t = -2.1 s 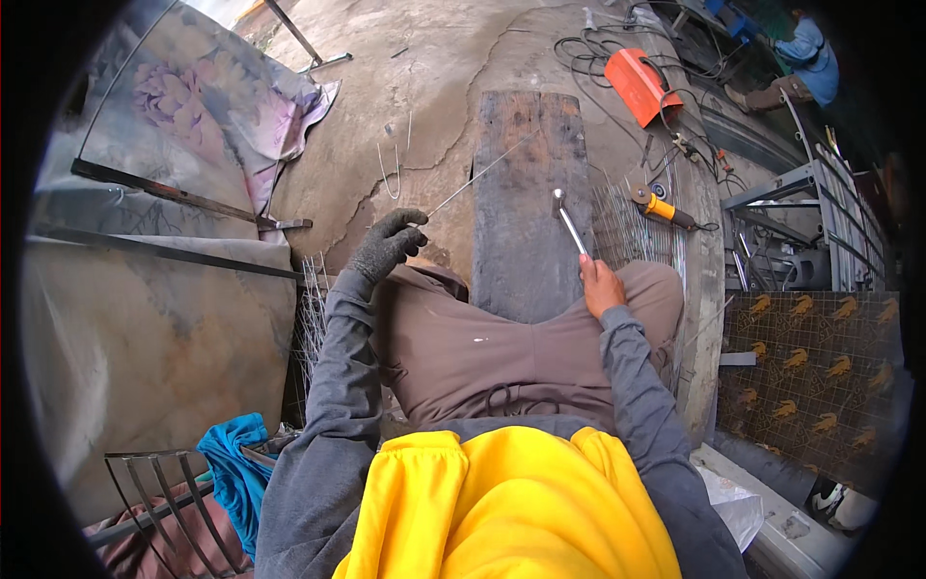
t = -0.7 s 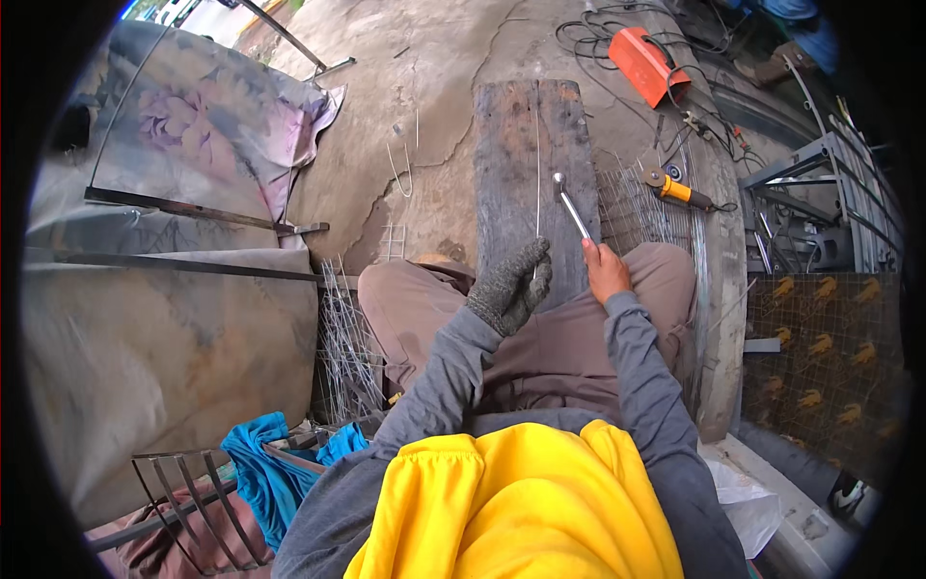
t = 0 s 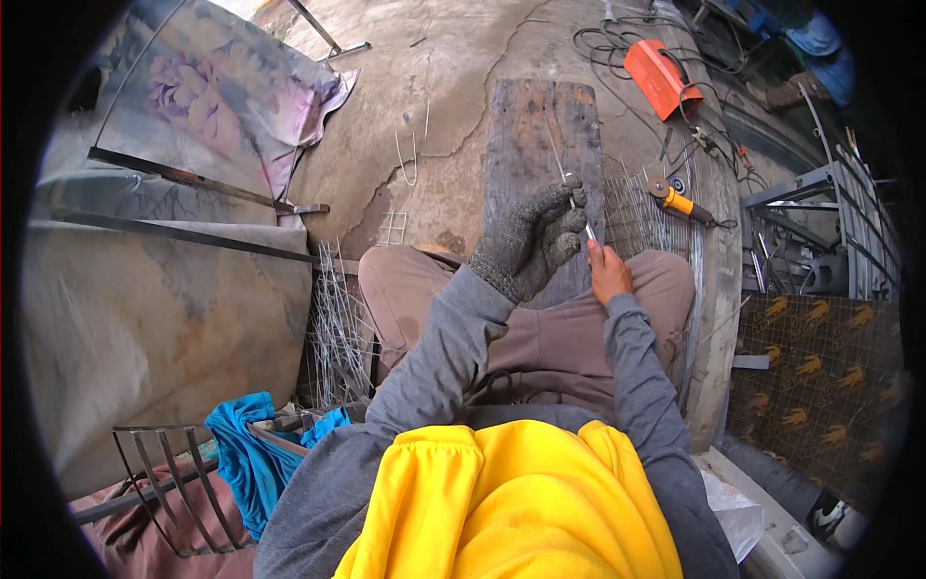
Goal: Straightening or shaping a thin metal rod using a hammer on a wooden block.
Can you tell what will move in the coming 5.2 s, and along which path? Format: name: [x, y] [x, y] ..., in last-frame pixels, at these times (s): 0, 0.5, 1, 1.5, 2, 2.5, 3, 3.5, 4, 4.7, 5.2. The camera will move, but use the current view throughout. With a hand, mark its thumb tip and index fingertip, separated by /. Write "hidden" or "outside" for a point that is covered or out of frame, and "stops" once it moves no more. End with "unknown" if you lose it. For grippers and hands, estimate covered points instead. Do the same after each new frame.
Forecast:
thin metal rod: [558, 159] [554, 151] [556, 155] [515, 164] [511, 204] [509, 205] [512, 205] [513, 205] [521, 201] [532, 196] [535, 194]
small steel hammer: [587, 227] [589, 229] [588, 230] [578, 210] [611, 200] [608, 171] [583, 188] [577, 189] [572, 189] [560, 199] [551, 204]
left hand: [548, 192]/[573, 192] [550, 186]/[573, 184] [556, 192]/[573, 190] [448, 248]/[455, 240] [417, 253]/[427, 247] [420, 253]/[429, 245] [423, 254]/[431, 246] [427, 251]/[435, 243] [437, 246]/[445, 238] [448, 241]/[456, 233] [456, 236]/[463, 229]
right hand: [592, 242]/[595, 263] [593, 243]/[596, 263] [592, 242]/[595, 262] [592, 243]/[595, 262] [614, 236]/[606, 255] [612, 209]/[611, 222] [594, 218]/[601, 237] [589, 220]/[600, 239] [586, 223]/[596, 240] [574, 225]/[584, 244] [564, 233]/[577, 253]

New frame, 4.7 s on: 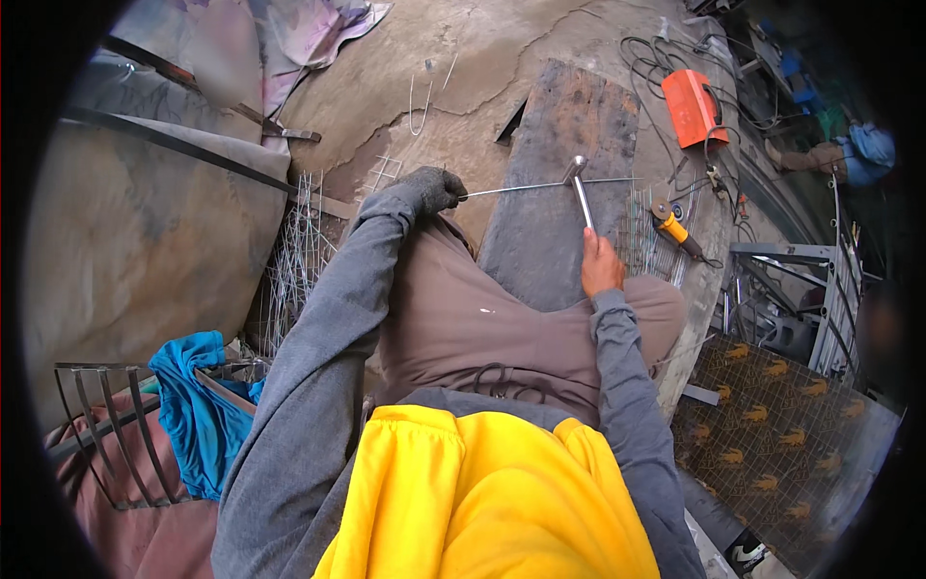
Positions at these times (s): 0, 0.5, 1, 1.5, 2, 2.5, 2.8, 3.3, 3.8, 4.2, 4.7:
thin metal rod: [550, 184] [554, 184] [562, 183] [569, 183] [572, 182] [578, 171] [613, 160] [620, 159] [558, 191] stops
small steel hammer: [582, 197] [571, 199] [562, 203] [551, 207] [543, 205] [588, 217] [591, 216] [593, 222] [594, 217] [590, 186] [561, 207]
right hand: [590, 228]/[591, 247] [578, 232]/[582, 254] [567, 238]/[572, 260] [556, 241]/[564, 261] [554, 242]/[560, 262] [583, 251]/[576, 267] [585, 249]/[573, 264] [587, 250]/[573, 265] [589, 249]/[572, 265] [590, 231]/[583, 246] [569, 244]/[572, 265]

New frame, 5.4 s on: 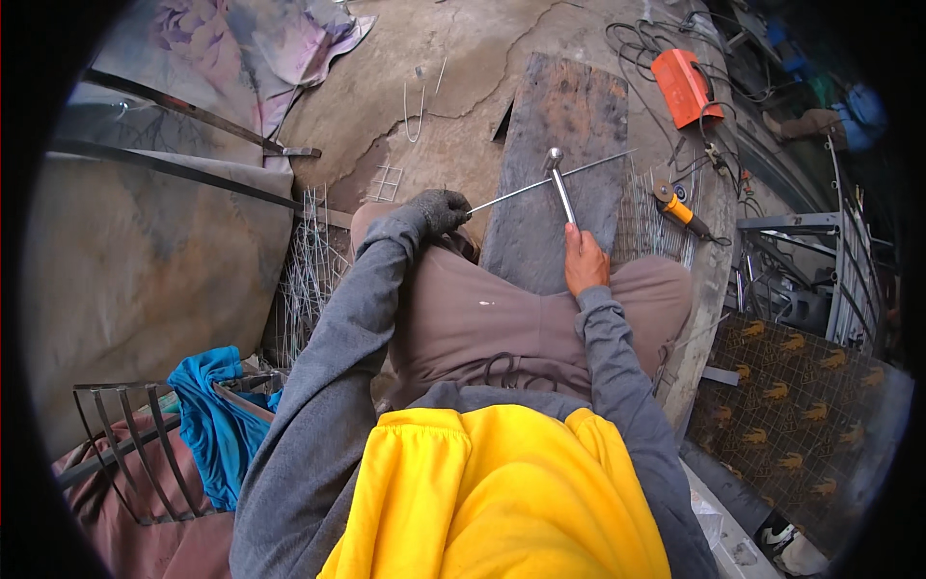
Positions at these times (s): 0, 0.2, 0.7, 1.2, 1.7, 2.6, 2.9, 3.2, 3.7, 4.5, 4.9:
thin metal rod: [550, 179] [551, 177] [554, 178] [544, 158] [593, 141] [568, 141] [542, 168] stops
small steel hammer: [561, 190] [565, 190] [550, 202] [567, 193] [589, 207] [585, 198] [598, 183] [588, 165] [575, 169] [589, 164] [584, 165]
left hand: [466, 218]/[466, 216] [465, 222]/[468, 216] [466, 226]/[469, 220] [476, 224]/[477, 219] [572, 175]/[590, 179] [506, 211]/[508, 220] [459, 225]/[459, 223] [462, 230]/[464, 226] [462, 230]/[463, 228] [458, 231]/[461, 230] [456, 235]/[460, 234]
right hand: [571, 228]/[575, 248] [574, 231]/[576, 249] [562, 236]/[571, 254] [575, 235]/[574, 254] [592, 230]/[575, 255] [590, 231]/[575, 254] [594, 222]/[590, 239] [591, 204]/[592, 220] [581, 204]/[586, 224] [592, 197]/[593, 219] [589, 204]/[588, 222]

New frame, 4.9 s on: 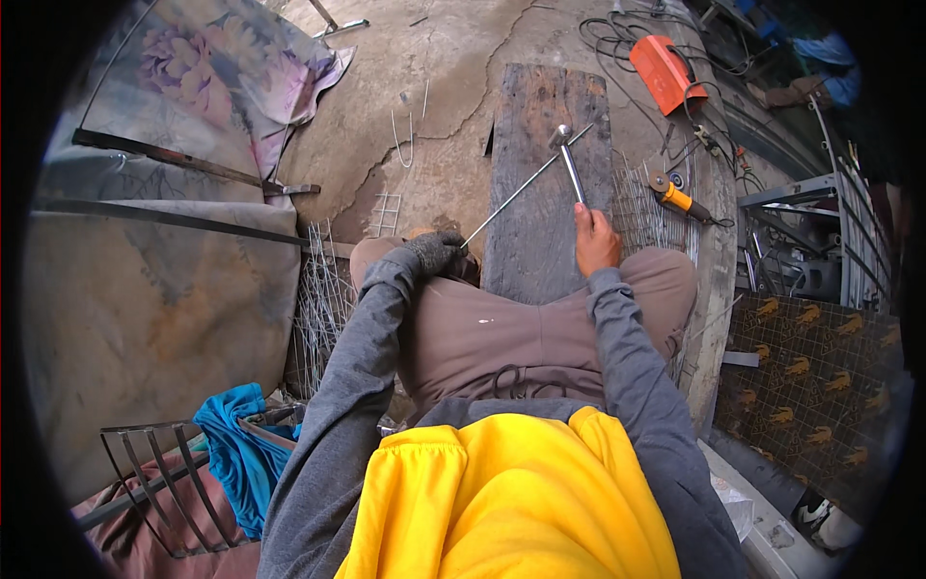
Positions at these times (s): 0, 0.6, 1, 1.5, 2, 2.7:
thin metal rod: [528, 182] [533, 183] [556, 179] [602, 145] [594, 140] [580, 148]
small steel hammer: [572, 169] [558, 191] [584, 192] [588, 175] [582, 174] [577, 187]
left hand: [459, 255]/[463, 254] [462, 252]/[465, 251] [518, 237]/[533, 240] [600, 191]/[618, 192] [607, 186]/[622, 189] [593, 225]/[598, 220]
right hand: [581, 208]/[584, 226] [569, 224]/[579, 241] [590, 223]/[584, 244] [592, 234]/[585, 243] [585, 255]/[587, 242] [580, 236]/[589, 235]

